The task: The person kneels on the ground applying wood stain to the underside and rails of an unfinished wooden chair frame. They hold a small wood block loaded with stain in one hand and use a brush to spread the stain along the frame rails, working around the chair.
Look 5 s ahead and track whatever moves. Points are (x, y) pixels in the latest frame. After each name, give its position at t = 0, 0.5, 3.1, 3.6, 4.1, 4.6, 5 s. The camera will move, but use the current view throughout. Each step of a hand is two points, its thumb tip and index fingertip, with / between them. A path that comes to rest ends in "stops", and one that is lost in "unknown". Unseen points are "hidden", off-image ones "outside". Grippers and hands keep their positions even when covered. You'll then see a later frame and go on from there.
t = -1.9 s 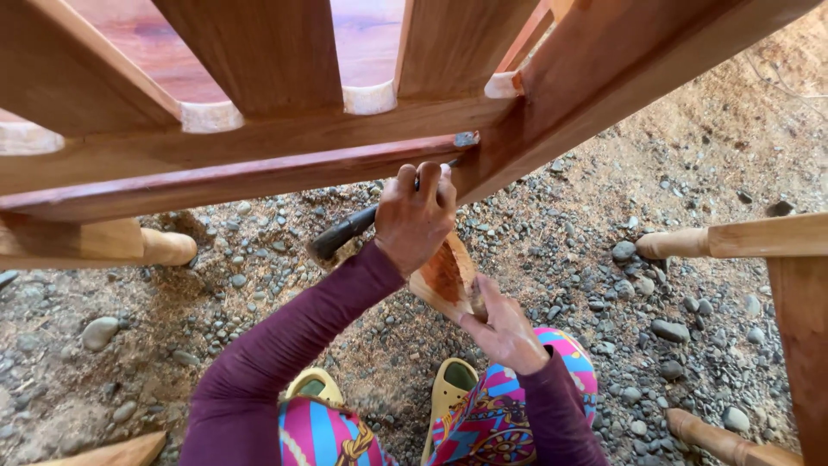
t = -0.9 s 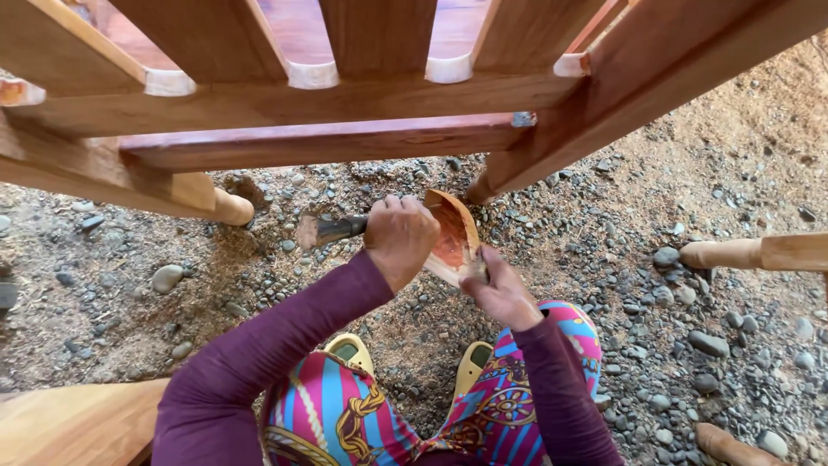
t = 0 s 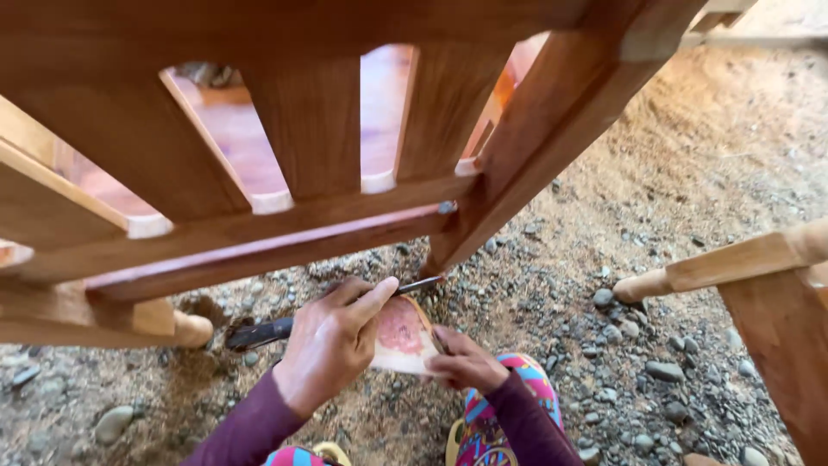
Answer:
black-handled narrow chisel: (323, 313) (313, 171) (446, 93) (453, 90) (459, 77) (464, 80) (457, 73)
wooden palette block with orange paste: (402, 337) (401, 346) hidden hidden (379, 367) (384, 361) (388, 357)
left hand: (373, 318)/(392, 287) (403, 184)/(434, 125) (471, 114)/(477, 63) (479, 106)/(484, 54) (473, 117)/(486, 41) (476, 105)/(493, 50) (463, 97)/(489, 37)

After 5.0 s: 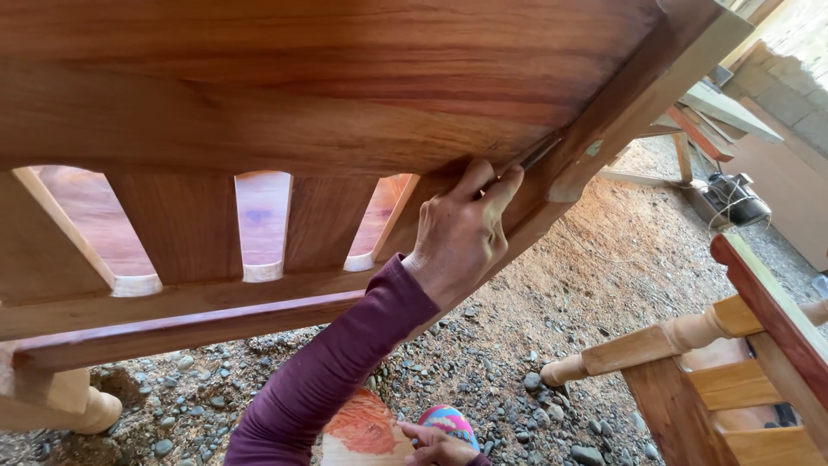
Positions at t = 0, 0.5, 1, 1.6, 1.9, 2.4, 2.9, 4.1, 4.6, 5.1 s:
black-handled narrow chisel: (488, 189) (472, 192) (425, 240) (296, 384) (307, 378) (319, 381) hidden (501, 286) (495, 318) (488, 294)
wooden palette block with orange paste: (361, 432) (364, 421) (358, 432) (371, 406) (372, 410) (377, 413) (386, 433) (381, 420) (511, 361) (650, 298)
left hand: (491, 206)/(516, 169) (473, 207)/(501, 167) (449, 242)/(466, 198) (352, 363)/(344, 379) (353, 371)/(348, 379) (368, 376)/(364, 384) (416, 351)/(434, 326) (524, 239)/(521, 224) (513, 268)/(518, 275) (496, 279)/(507, 253)
right hand: (410, 460)/(398, 425) (410, 446)/(387, 416) (407, 451)/(392, 419) (401, 437)/(388, 400) (399, 443)/(388, 402) (399, 441)/(390, 402) (408, 446)/(395, 407) (406, 437)/(387, 407) unknown

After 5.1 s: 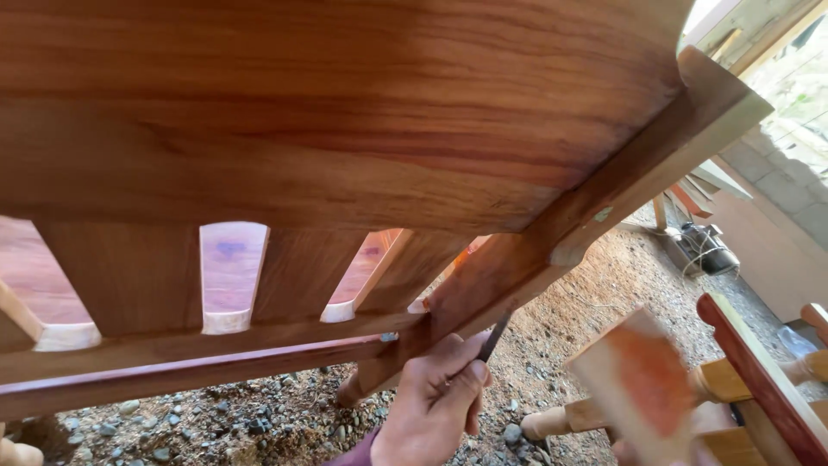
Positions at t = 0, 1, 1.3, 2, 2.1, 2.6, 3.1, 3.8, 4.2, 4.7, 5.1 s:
black-handled narrow chisel: (468, 382) (438, 301) (443, 304) (442, 313) (439, 310) (452, 315) (435, 324) (456, 294) (445, 296) (451, 292) (452, 291)
wooden palette block with orange paste: (640, 384) (764, 87) (760, 88) (748, 67) (742, 71) (772, 61) (823, 43) (798, 30) (805, 14) (773, 18) (749, 26)
left hand: (478, 366)/(492, 337) (459, 313)/(469, 275) (465, 320)/(475, 278) (460, 333)/(475, 290) (461, 326)/(477, 280) (476, 348)/(484, 281) (459, 331)/(479, 279) (479, 303)/(488, 268) (464, 306)/(484, 261) (465, 309)/(489, 264) (474, 298)/(489, 259)
right hand: (771, 462)/(730, 409) (757, 90)/(754, 70) (759, 89)/(765, 29) (738, 77)/(738, 24) (733, 73)/(730, 29) (770, 62)/outside (812, 72)/(799, 41) (779, 66)/(769, 39) (793, 49)/outside (758, 71)/(743, 61) (745, 70)/(732, 65)

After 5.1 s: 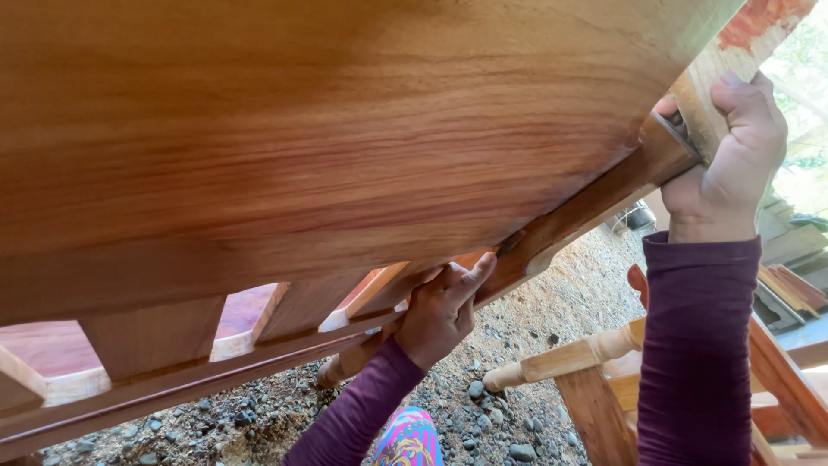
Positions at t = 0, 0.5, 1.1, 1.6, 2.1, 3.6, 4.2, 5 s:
black-handled narrow chisel: (455, 285) (467, 280) (453, 291) (440, 297) (432, 306) (506, 346) (522, 374) (453, 332)
wooden palette block with orange paste: (735, 48) (754, 29) (763, 36) (754, 29) (764, 48) (570, 365) (582, 375) (734, 235)
left hand: (475, 288)/(492, 255) (489, 290)/(504, 251) (467, 296)/(493, 255) (459, 296)/(483, 259) (451, 301)/(476, 271) (536, 343)/(533, 341) (556, 378)/(553, 371) (461, 331)/(490, 306)
right hand: (727, 88)/(716, 83) (726, 91)/(724, 50) (736, 92)/(738, 55) (733, 85)/(727, 54) (767, 91)/(724, 75) (582, 417)/(589, 382) (591, 421)/(607, 387) (730, 303)/(712, 284)

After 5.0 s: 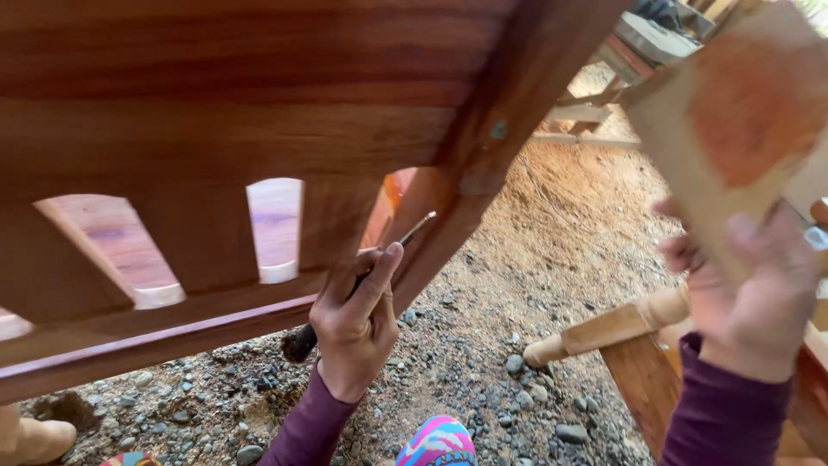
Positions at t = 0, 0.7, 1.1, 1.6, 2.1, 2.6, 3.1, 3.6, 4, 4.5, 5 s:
black-handled narrow chisel: (365, 278) (329, 240) (343, 235) (349, 234) (340, 241) (326, 245) (279, 227) (293, 208) (289, 217) (271, 220) (278, 225)
wooden palette block with orange paste: (731, 129) outside outside outside outside outside outside outside outside outside outside
left hand: (385, 280)/(399, 245) (354, 247)/(355, 203) (369, 249)/(368, 198) (372, 244)/(371, 196) (365, 248)/(367, 206) (368, 257)/(367, 193) (337, 230)/(342, 168) (362, 200)/(362, 149) (354, 209)/(356, 170) (343, 208)/(347, 171) (348, 214)/(353, 192)
right hand: (730, 221)/(710, 201) outside outside outside outside outside outside outside outside outside outside

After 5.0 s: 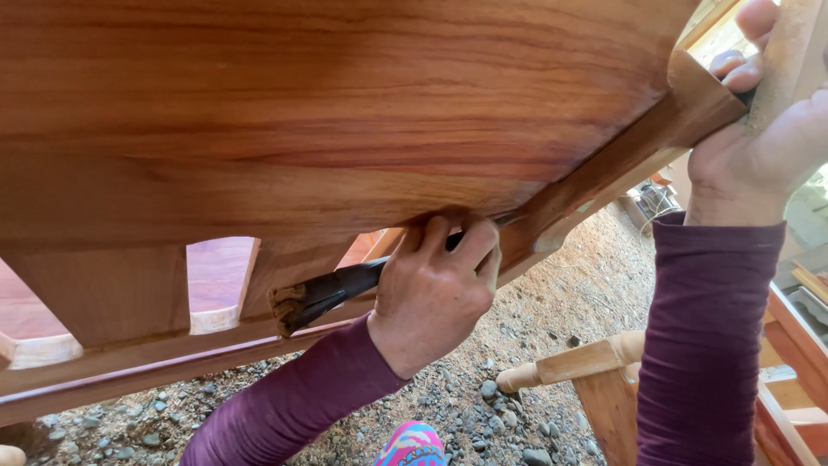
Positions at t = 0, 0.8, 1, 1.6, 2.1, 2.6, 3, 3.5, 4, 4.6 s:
black-handled narrow chisel: (401, 263) (389, 273) (389, 275) (418, 266) (423, 269) (421, 280) (431, 283) (437, 269) stops
wooden palette block with orange paste: (792, 54) (776, 57) (771, 59) (771, 64) (769, 63) (765, 56) (765, 60) (762, 67) (767, 71) (771, 60)
left hand: (474, 259)/(483, 240) (449, 276)/(465, 243) (436, 281)/(453, 244) (451, 274)/(470, 235) (461, 258)/(470, 235) (452, 286)/(471, 237) (459, 281)/(478, 240) (470, 264)/(478, 239) (462, 269)/(477, 241) (464, 266)/(477, 238)
right hand: outside/(782, 30) (817, 47)/(754, 44) (818, 54)/(752, 43) (811, 68)/(759, 41) (797, 51)/(749, 37) (810, 57)/(747, 46) (800, 55)/(747, 44) (789, 54)/(748, 41) (785, 47)/(757, 45) (780, 46)/(753, 54)

